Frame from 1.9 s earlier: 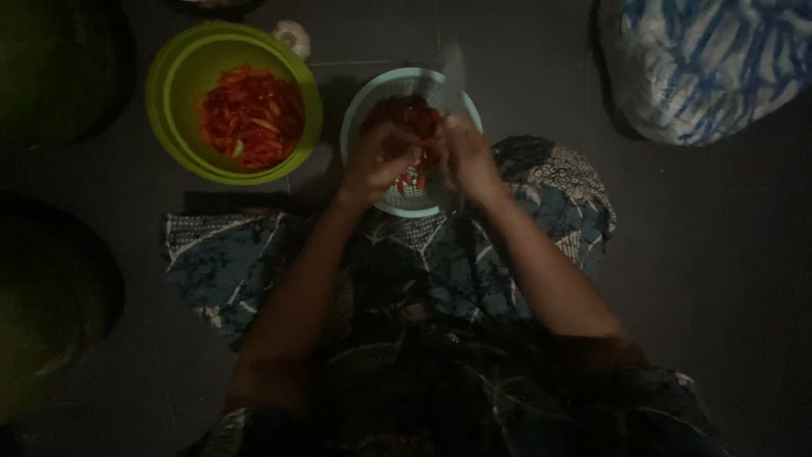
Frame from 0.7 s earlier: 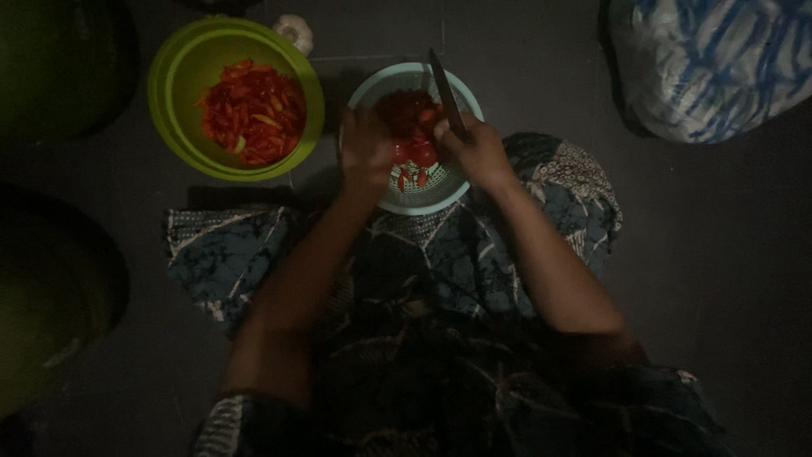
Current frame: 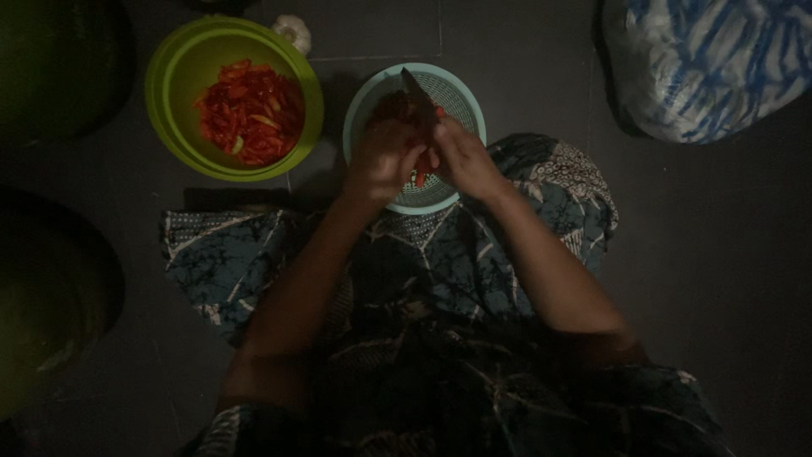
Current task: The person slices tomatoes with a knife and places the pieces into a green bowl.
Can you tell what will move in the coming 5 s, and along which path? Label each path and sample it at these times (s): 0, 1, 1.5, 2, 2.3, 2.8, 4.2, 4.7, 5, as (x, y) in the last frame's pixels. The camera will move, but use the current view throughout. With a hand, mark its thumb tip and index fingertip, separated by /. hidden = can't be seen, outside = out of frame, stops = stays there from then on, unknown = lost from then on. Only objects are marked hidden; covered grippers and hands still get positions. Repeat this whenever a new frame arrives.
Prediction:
kitchen knife: (425, 108) (417, 109) (442, 101) (452, 104) (449, 104) (451, 97) (487, 86) (458, 98) (450, 98)
left hand: (420, 146)/(415, 136) (424, 152)/(421, 147) (424, 150)/(420, 142) (348, 129)/(339, 122) (417, 133)/(418, 129) (414, 127)/(419, 125) (289, 115)/(286, 103) (416, 116)/(416, 106) (407, 113)/(414, 106)
right hand: (438, 127)/(429, 149) (429, 132)/(427, 136) (442, 120)/(429, 148) (447, 134)/(441, 130) (440, 131)/(439, 127) (457, 110)/(435, 115) (468, 112)/(468, 123) (451, 114)/(445, 122) (458, 109)/(435, 121)

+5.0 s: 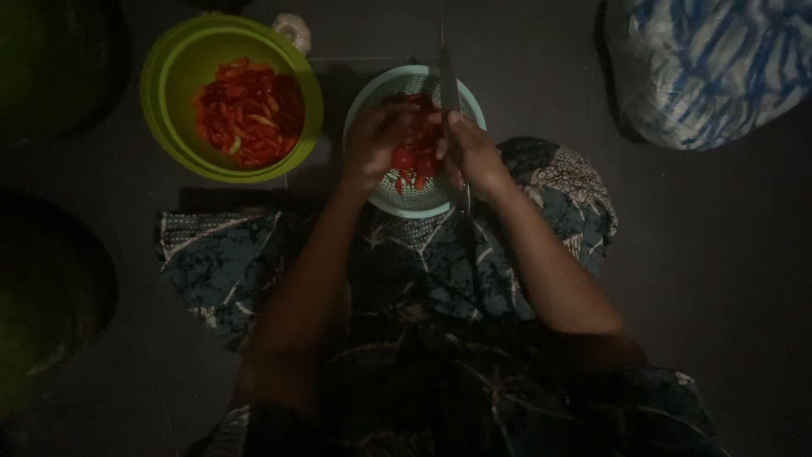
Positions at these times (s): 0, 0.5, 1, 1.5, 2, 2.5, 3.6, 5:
kitchen knife: (450, 102) (445, 96) (456, 90) (438, 93) (497, 77) (317, 68) (472, 104) (483, 95)
left hand: (407, 116)/(414, 109) (420, 161)/(431, 151) (430, 150)/(428, 142) (431, 132)/(433, 125) (417, 148)/(413, 139) (427, 158)/(425, 141) (435, 146)/(441, 143) (295, 142)/(271, 114)
right hand: (458, 113)/(435, 124) (445, 120)/(437, 127) (453, 110)/(449, 124) (441, 120)/(439, 120) (484, 94)/(473, 109) (332, 105)/(339, 82) (458, 129)/(449, 136) (467, 116)/(466, 131)

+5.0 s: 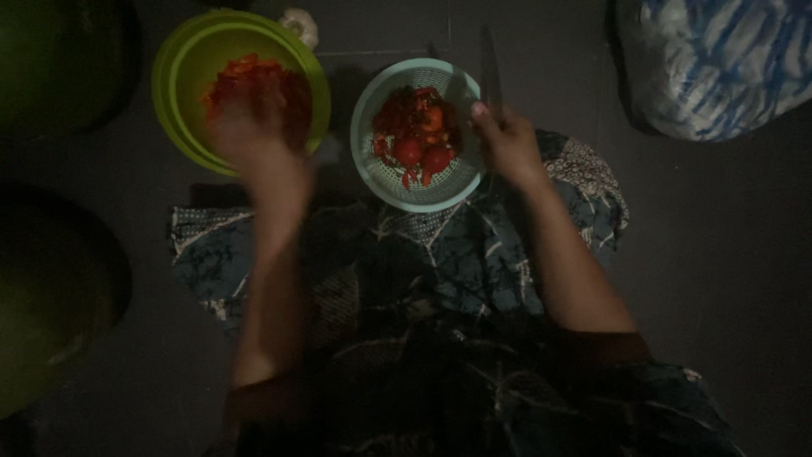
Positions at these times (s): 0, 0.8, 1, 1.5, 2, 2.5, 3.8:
kitchen knife: (491, 86) (466, 99) (467, 97) (461, 100) (469, 93) (456, 102) (480, 89)
left hand: (300, 134)/(276, 106) (436, 124)/(438, 124) (435, 126)/(438, 120) (406, 124)/(409, 109) (405, 131)/(398, 125) (414, 134)/(420, 128) (426, 140)/(422, 122)
right hand: (475, 109)/(473, 124) (454, 129)/(447, 119) (448, 131)/(445, 124) (449, 125)/(443, 135) (454, 116)/(451, 128) (443, 133)/(442, 123) (465, 113)/(461, 127)

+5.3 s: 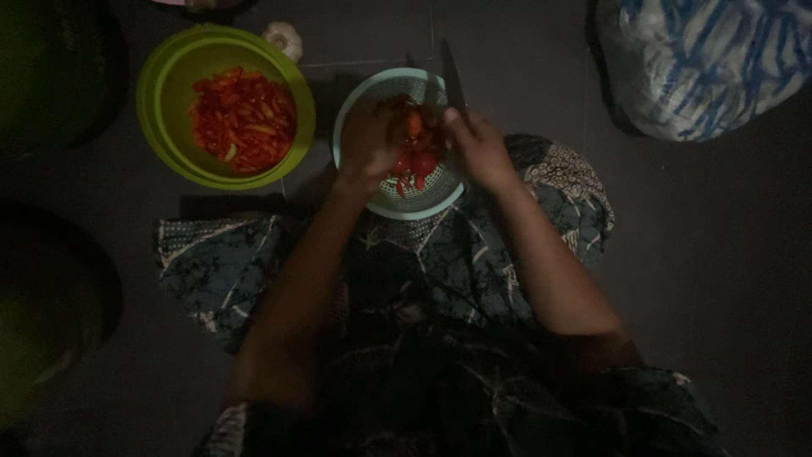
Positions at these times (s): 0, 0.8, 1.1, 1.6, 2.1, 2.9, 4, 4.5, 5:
kitchen knife: (454, 91) (437, 101) (438, 95) (444, 96) (445, 106) (451, 92) (434, 108) (421, 119) (412, 101)
left hand: (406, 120)/(406, 116) (422, 139)/(421, 131) (428, 143)/(427, 136) (378, 147)/(375, 138) (400, 117)/(398, 104) (411, 146)/(404, 123) (423, 155)/(423, 147) (424, 155)/(421, 146) (413, 153)/(416, 148)
right hand: (449, 112)/(439, 122) (446, 117)/(426, 128) (440, 117)/(431, 133) (445, 117)/(439, 135) (436, 125)/(439, 133) (450, 116)/(444, 109) (436, 132)/(436, 137) (429, 146)/(430, 132) (421, 119)/(425, 122)

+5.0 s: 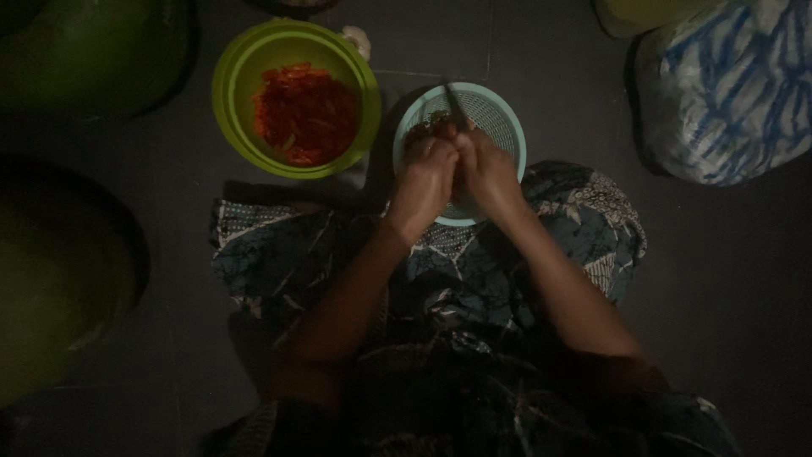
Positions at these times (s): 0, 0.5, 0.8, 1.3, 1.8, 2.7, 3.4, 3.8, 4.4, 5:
kitchen knife: (458, 114) (316, 78) (544, 123) (554, 119) (543, 133) (482, 131) (489, 128) (492, 134) (511, 128) (506, 122)
light blue plastic colander: (459, 154) (459, 154) (448, 152) (468, 123) (449, 159) (439, 153) stops
left hand: (454, 164)/(458, 159) (393, 149)/(410, 138) (361, 151)/(365, 153) (379, 124)/(378, 109) (381, 157)/(379, 155) (452, 168)/(451, 157) (464, 176)/(467, 169) (415, 148)/(417, 137) (451, 137)/(441, 134) (457, 154)/(457, 144)
right hand: (466, 132)/(467, 136) (341, 104)/(333, 82) (527, 138)/(527, 143) (535, 149)/(540, 146) (530, 155)/(527, 155) (488, 153)/(475, 157) (488, 151)/(481, 163) (485, 156)/(484, 160) (493, 150)/(489, 149) (502, 135)/(479, 151)

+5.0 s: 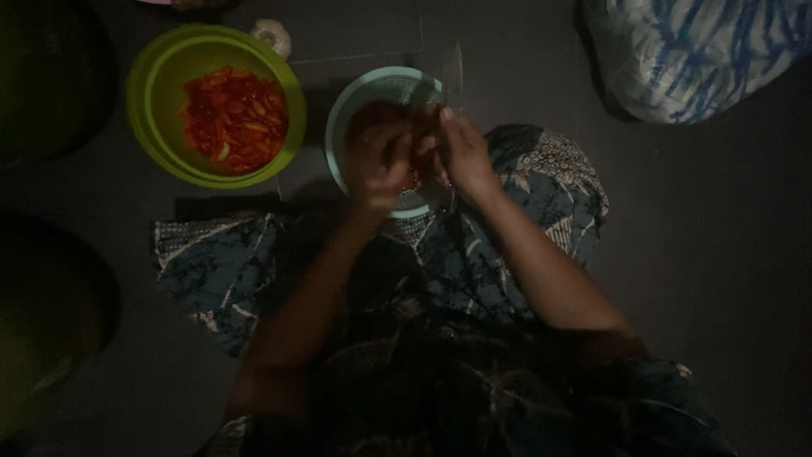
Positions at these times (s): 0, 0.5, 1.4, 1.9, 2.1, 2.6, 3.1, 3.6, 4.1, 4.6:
kitchen knife: (453, 94) (462, 93) (308, 10) (161, 29) (139, 98) (175, 33) (154, 79) (286, 28) (458, 75) (427, 69)
left hand: (405, 136)/(403, 126) (420, 160)/(422, 148) (248, 150)/(252, 140) (180, 146)/(180, 137) (183, 143)/(183, 138) (190, 147)/(193, 139) (193, 144)/(198, 140) (300, 142)/(302, 128) (381, 126)/(382, 109) (380, 139)/(376, 135)
right hand: (449, 109)/(431, 128) (455, 111)/(442, 106) (300, 51)/(295, 43) (180, 74)/(184, 82) (184, 111)/(181, 104) (189, 90)/(186, 79) (190, 123)/(169, 84) (301, 49)/(301, 39) (433, 100)/(425, 99) (403, 101)/(406, 102)

